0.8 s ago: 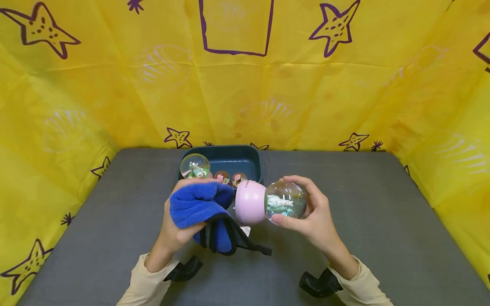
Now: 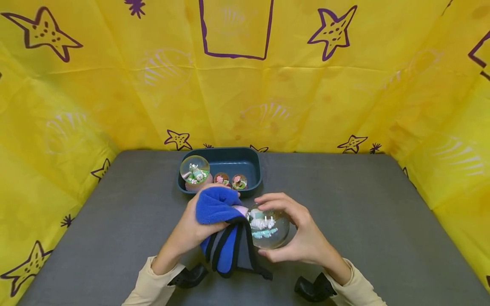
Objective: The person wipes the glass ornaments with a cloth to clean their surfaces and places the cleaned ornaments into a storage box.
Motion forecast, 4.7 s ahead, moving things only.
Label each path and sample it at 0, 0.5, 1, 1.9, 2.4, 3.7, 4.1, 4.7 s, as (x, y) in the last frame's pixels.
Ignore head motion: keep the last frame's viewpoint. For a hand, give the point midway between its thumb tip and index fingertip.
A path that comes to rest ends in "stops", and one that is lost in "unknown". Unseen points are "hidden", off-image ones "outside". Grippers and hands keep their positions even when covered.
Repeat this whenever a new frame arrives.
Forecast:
large snow globe with pink base: (263, 226) (264, 233) (264, 248) (263, 236) (261, 235) (260, 244) (268, 227) (278, 194)
blue cloth with black trim: (224, 229) (227, 236) (226, 251) (222, 238) (227, 239) hidden hidden (228, 234)
left hand: (227, 205) (234, 213) (238, 233) (229, 215) (234, 223) unknown
right hand: (257, 234) (258, 240) (260, 254) (254, 238) (258, 237) (267, 245) (277, 229) (287, 203)

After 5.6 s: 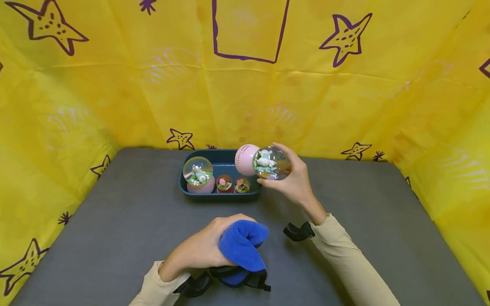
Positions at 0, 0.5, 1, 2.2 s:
large snow globe with pink base: (262, 162) (251, 158) (243, 160) hidden
blue cloth with black trim: (242, 251) (242, 242) (242, 240) hidden
left hand: (252, 248) (250, 236) (250, 236) unknown
right hand: (264, 163) (251, 157) (240, 157) unknown

